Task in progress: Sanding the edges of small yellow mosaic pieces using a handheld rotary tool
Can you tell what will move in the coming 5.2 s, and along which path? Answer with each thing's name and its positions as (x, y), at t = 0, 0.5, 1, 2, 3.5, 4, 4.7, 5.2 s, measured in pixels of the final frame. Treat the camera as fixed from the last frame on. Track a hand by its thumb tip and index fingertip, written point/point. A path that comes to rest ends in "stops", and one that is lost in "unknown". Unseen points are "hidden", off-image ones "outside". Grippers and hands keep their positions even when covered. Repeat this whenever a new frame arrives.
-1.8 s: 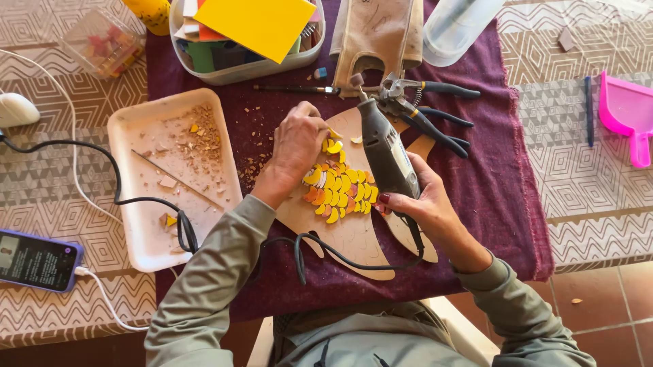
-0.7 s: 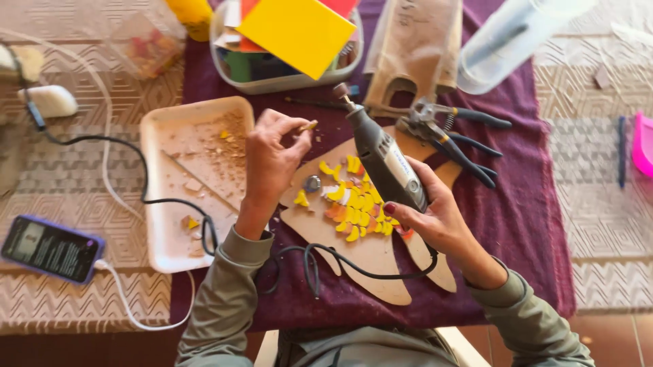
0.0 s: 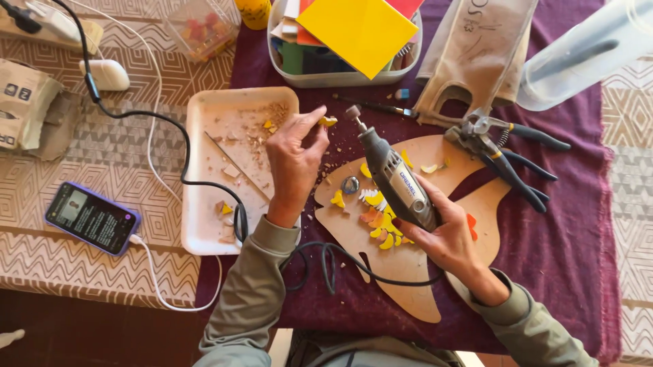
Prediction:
gray Dremel rotary tool: (399, 182) (391, 183) stops
left hand: (324, 123)/(323, 105) (330, 129)/(328, 120) (331, 128)/(317, 123) (329, 130)/(323, 129) (328, 130)/(326, 135) (329, 130)/(330, 137) (329, 131)/(329, 138) (329, 131)/(325, 140)

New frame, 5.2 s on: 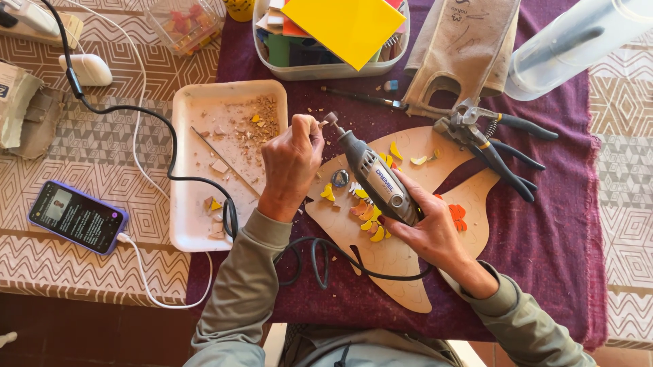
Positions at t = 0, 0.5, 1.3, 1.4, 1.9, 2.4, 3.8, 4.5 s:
left hand: (318, 125)/(313, 135) (318, 124)/(315, 134) (319, 124)/(318, 134) (318, 122)/(317, 132) (314, 121)/(311, 105) (321, 121)/(322, 122) stops

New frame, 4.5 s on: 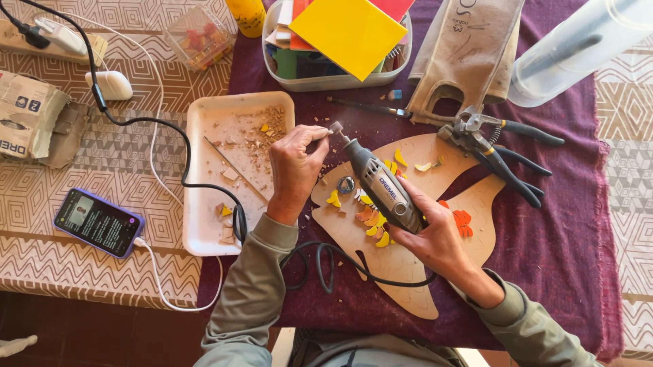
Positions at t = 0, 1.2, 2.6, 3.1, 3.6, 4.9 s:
left hand: (327, 134)/(330, 134) (324, 136)/(327, 133) (324, 134)/(327, 134) (327, 136)/(331, 135) (325, 135)/(325, 131) (326, 137)/(302, 123)

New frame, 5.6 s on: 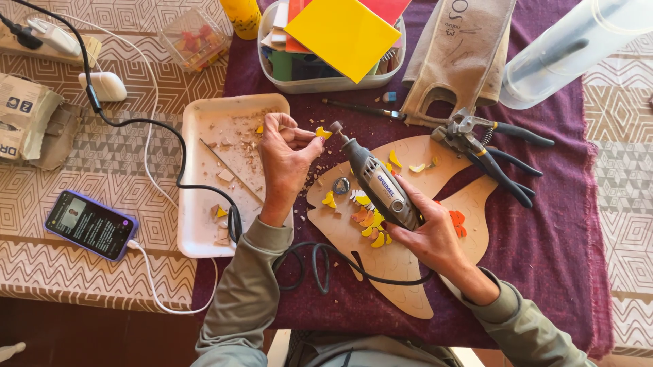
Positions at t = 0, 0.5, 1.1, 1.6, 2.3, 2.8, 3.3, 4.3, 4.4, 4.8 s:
left hand: (320, 138)/(296, 125) (316, 136)/(300, 104) (319, 137)/(318, 125) (324, 142)/(304, 119) (321, 143)/(306, 120) (321, 141)/(311, 120) (322, 130)/(320, 126) (324, 137)/(325, 135) stops

